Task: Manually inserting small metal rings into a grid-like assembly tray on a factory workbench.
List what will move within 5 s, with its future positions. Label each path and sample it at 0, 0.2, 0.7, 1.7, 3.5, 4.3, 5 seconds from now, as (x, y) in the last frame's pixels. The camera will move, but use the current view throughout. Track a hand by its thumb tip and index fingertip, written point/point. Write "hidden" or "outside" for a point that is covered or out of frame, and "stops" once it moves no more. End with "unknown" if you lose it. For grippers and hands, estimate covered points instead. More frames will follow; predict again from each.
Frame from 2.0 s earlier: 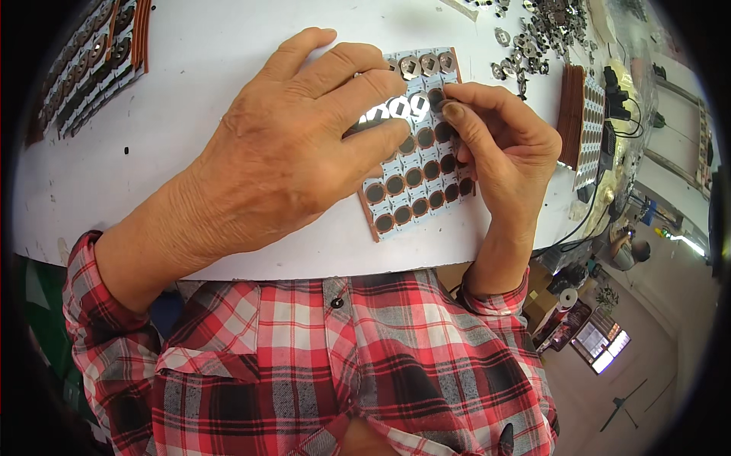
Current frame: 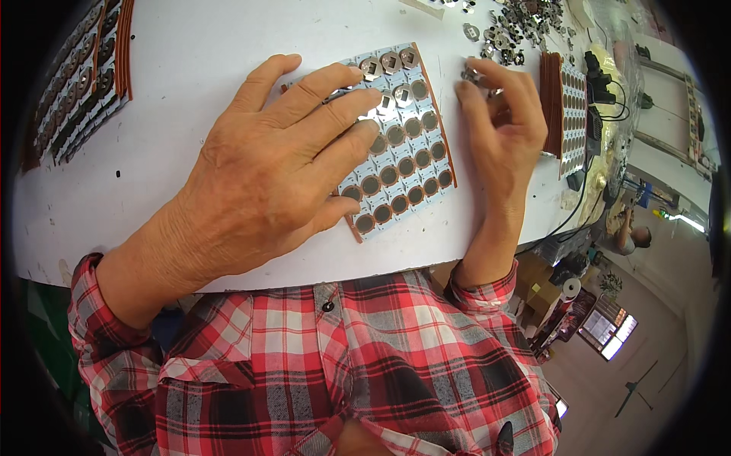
light-blue circuit board panel with round pads: (377, 139) (377, 139) (377, 139) (379, 141) (347, 115) (346, 119) (346, 121)
small silver metal ring clip: (472, 75) (470, 80) (472, 88) (424, 90) (380, 59) stops
left hand: (329, 204)/(366, 137) (329, 204)/(365, 134) (329, 205)/(365, 136) (333, 203)/(366, 136) (289, 111)/(321, 85) (292, 110)/(313, 89) (296, 113)/(326, 76)
right hand: (481, 78)/(481, 70) (487, 77)/(488, 63) (478, 85)/(473, 71) (431, 93)/(430, 75) (350, 126)/(340, 111) (342, 126)/(336, 106) (461, 97)/(458, 75)

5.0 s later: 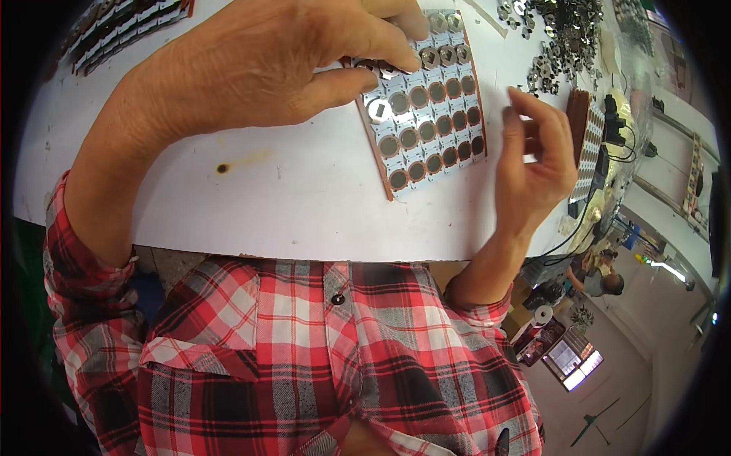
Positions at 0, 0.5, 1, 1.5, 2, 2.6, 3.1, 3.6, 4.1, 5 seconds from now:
small silver metal ring clip: hidden (503, 122) (451, 62) (417, 82) (431, 85) (420, 103) (410, 99) (408, 99) (401, 100) (402, 103)
small silver metal ring clip: hidden hidden hidden (372, 90) hidden hidden hidden hidden hidden (385, 80)
left hand: (376, 78)/(416, 53) (401, 72)/(444, 67) (429, 57)/(440, 52) (450, 30)/(479, 75) (417, 86)/(415, 101) (369, 56)/(362, 47) (363, 71)/(368, 53) (368, 72)/(368, 52) (367, 75)/(364, 52) outside/(425, 47)
right hand: (505, 109)/(507, 88) (528, 124)/(518, 104) (474, 106)/(475, 69) (423, 98)/(438, 64) (431, 92)/(440, 74) (434, 103)/(435, 87) (422, 101)/(423, 91) (421, 101)/(427, 90) (419, 104)/(418, 94) (470, 105)/(484, 85)

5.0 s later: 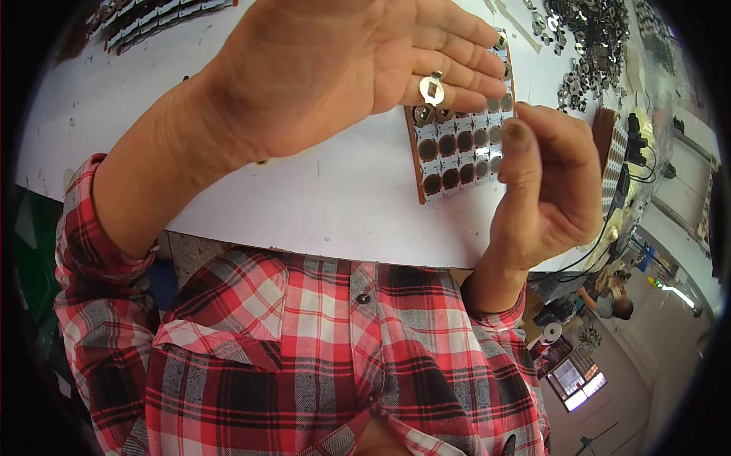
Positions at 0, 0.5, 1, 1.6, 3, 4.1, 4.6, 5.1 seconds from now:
light-blue circuit board panel with round pads: (460, 113) (460, 113) (460, 113) (460, 113) (446, 105) (451, 112) stops
small silver metal ring clip: (432, 89) (500, 104) (490, 134) (466, 105) (444, 105) stops
small silver metal ring clip: hidden hidden hidden hidden (556, 121) (541, 127) (530, 88) (529, 64)
left hand: outside/(465, 60) (522, 26)/(508, 65) (489, 129)/(511, 103) (421, 147)/(446, 123) (393, 216)/(416, 175) (415, 154)/(432, 145) (510, 68)/(523, 52) (499, 42)/(491, 43)
right hand: (507, 120)/(522, 102) (526, 115)/(504, 95) (503, 133)/(516, 97) (480, 107)/(478, 93) (563, 146)/(566, 124) (541, 133)/(543, 114) (529, 81)/(511, 66) (538, 51)/(517, 56)

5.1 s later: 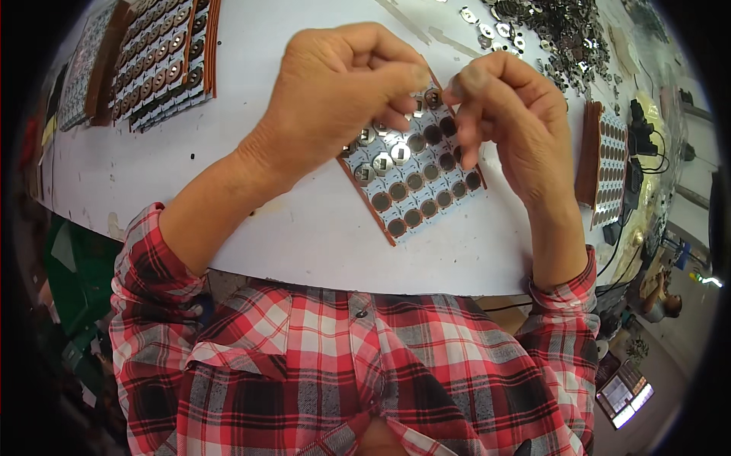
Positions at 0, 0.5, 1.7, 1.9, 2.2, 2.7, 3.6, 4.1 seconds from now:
light-blue circuit board panel with round pads: (401, 152) (401, 152) (385, 134) (383, 133) (388, 133) (388, 133) (407, 132) (406, 129)
small silver metal ring clip: (451, 89) (428, 132) (415, 131) (415, 130) (421, 122) stops
small silver metal ring clip: hidden hidden hidden hidden (404, 100) (424, 121) (438, 114) (438, 116)
left hand: (425, 76)/(426, 77) (385, 114)/(395, 111) (407, 96)/(414, 79) (393, 100)/(397, 68) (395, 109)/(419, 77) (392, 130)/(429, 84) (381, 161)/(415, 131) (377, 159)/(411, 132)
right hand: (469, 70)/(455, 82) (436, 127)/(425, 121) (430, 135)/(422, 122) (432, 135)/(423, 116) (446, 116)/(442, 90) (442, 128)/(431, 105) (455, 118)/(448, 106) (495, 81)/(488, 59)

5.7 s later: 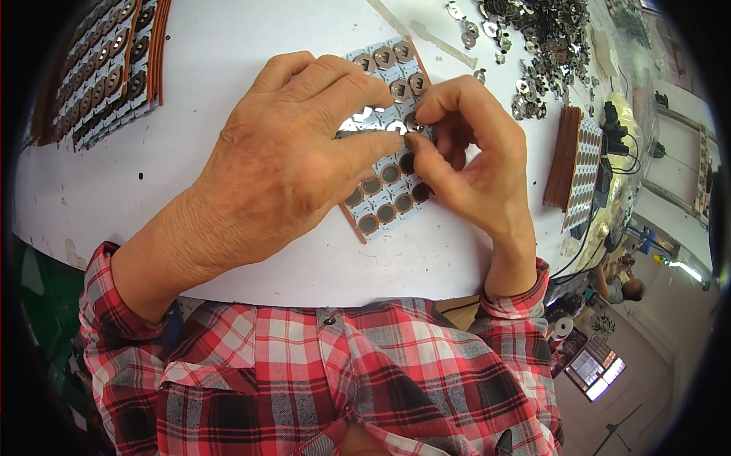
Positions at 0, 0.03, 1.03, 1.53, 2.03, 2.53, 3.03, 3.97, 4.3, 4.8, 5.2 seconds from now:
small silver metal ring clip: (413, 122) (412, 122) (415, 125) (411, 125) (423, 134) (434, 142) (444, 149) (455, 170) (450, 177) (439, 191) (425, 209)
left hand: (347, 172)/(385, 141) (345, 172)/(383, 140) (342, 174)/(383, 142) (341, 177)/(382, 143) (352, 163)/(376, 142) (356, 162)/(374, 147) (352, 160)/(387, 140) (363, 160)/(403, 136) (392, 211)/(424, 191) (402, 214)/(406, 209) (415, 189)/(411, 188)
right hand: (420, 137)/(432, 119) (419, 136)/(432, 119) (421, 140)/(426, 115) (430, 142)/(423, 113) (403, 141)/(403, 115) (407, 135)/(407, 110) (462, 127)/(450, 113) (466, 154)/(463, 142) (465, 163)/(465, 148) (438, 179)/(421, 174) (470, 161)/(437, 149)

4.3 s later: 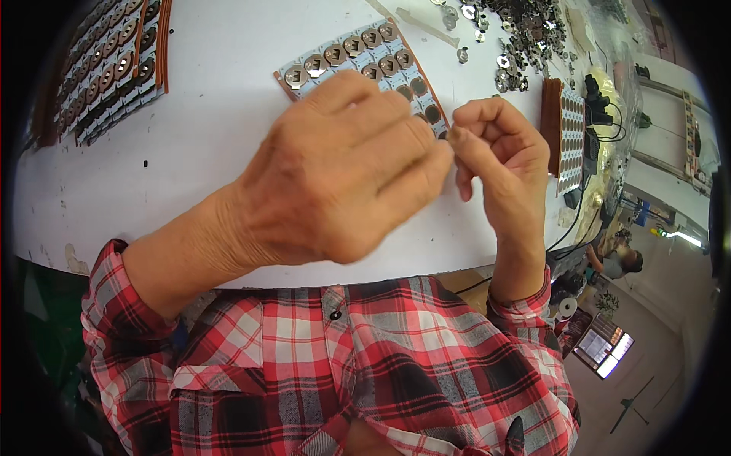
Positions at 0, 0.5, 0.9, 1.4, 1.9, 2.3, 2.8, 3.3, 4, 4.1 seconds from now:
small silver metal ring clip: (444, 144) (436, 153) (427, 163) (406, 171) (414, 93) (407, 98) stops
small silver metal ring clip: (463, 54) (463, 54) (463, 54) (463, 54) (463, 54) (463, 54) (463, 54) (463, 54) (442, 93) (434, 100)
left hand: (393, 178)/(423, 152) (403, 177)/(408, 169) (414, 150)/(410, 152) (396, 152)/(395, 141) (364, 214)/(381, 177) (366, 206)/(390, 161) (359, 207)/(386, 160) stops
right hand: (457, 131)/(455, 118) (434, 144)/(417, 142) (462, 124)/(430, 116) (423, 161)/(412, 128) (425, 97)/(419, 82) (420, 101)/(414, 89) (419, 107)/(409, 99) (456, 80)/(454, 67) (443, 102)/(430, 70) (439, 104)/(428, 86)

